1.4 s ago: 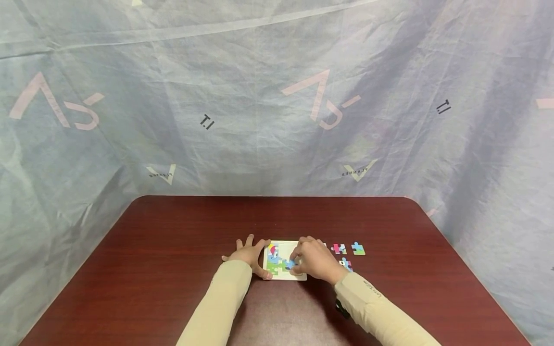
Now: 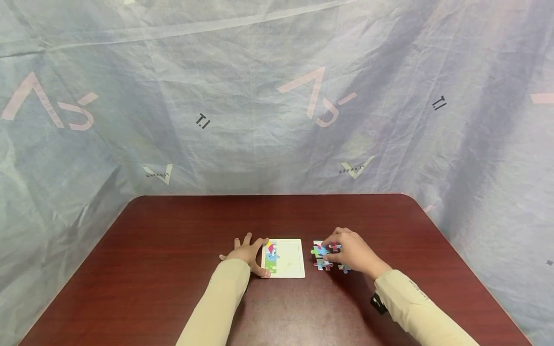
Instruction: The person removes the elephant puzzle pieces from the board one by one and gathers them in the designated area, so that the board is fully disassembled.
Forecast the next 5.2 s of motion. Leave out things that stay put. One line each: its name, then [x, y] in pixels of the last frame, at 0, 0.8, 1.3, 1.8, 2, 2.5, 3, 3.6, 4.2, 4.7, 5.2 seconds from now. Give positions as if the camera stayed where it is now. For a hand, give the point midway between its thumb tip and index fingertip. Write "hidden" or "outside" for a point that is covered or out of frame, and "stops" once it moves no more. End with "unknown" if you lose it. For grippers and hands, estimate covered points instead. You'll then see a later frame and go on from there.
blue and green puzzle piece: [320, 251] [342, 251] [348, 255] [358, 258] [361, 260] stops
right hand: [325, 253] [347, 255] [354, 258] [363, 261] [366, 263] [366, 264] [362, 259] [342, 252] [322, 250] [309, 247] [296, 246]

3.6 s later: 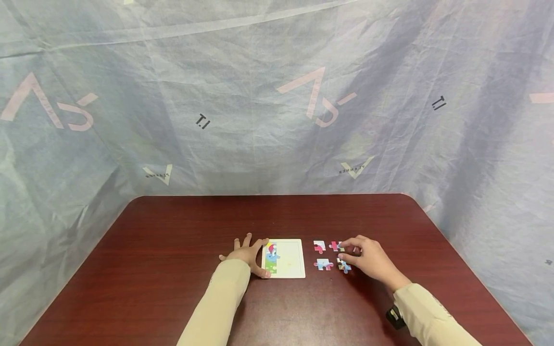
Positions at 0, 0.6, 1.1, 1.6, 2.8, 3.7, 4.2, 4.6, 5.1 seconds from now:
right hand: [342, 252] [322, 250] [309, 247] [296, 246] [281, 251] stops

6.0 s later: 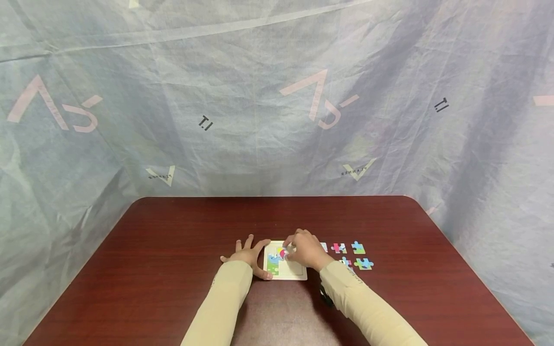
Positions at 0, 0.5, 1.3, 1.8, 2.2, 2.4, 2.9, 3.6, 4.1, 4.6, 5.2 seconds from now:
yellow and pink puzzle piece: [282, 252] [286, 252] [302, 253] [314, 257] [324, 263] [326, 266] [328, 278] stops
right hand: [288, 254] [292, 254] [309, 255] [319, 260] [330, 266] [332, 269] [334, 280] [334, 284] [330, 265] [318, 258] [303, 253]

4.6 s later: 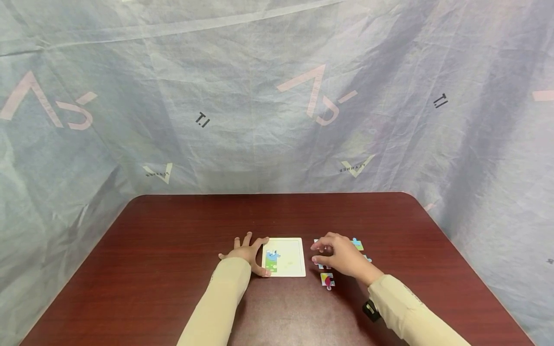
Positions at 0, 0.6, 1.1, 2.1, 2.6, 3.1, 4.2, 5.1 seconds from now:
right hand: [316, 255] [301, 251] [288, 255] [278, 257] stops

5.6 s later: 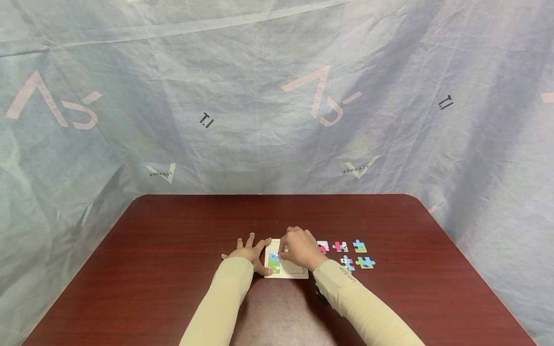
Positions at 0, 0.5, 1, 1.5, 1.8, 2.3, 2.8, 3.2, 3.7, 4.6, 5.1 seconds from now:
light blue puzzle piece: [275, 258] [275, 257] [275, 256] [275, 257] [274, 252] [279, 250] [280, 251] [281, 252] [282, 252] [291, 247] [299, 247]
right hand: [282, 257] [280, 259] [281, 257] [282, 254] [282, 249] [287, 248] [285, 252] [287, 254] [286, 254] [297, 249] [305, 249]

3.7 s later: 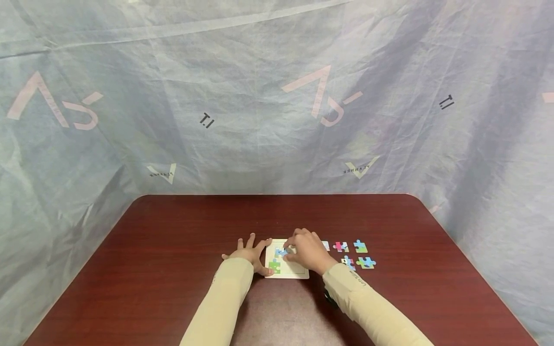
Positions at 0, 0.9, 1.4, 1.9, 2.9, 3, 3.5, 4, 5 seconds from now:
light blue puzzle piece: [282, 252] [291, 247] [300, 247] [314, 250] [341, 262] [342, 264] [350, 273] [352, 283] [351, 284]
right hand: [287, 254] [297, 249] [305, 250] [319, 252] [346, 264] [348, 266] [355, 276] [357, 286] [344, 267]

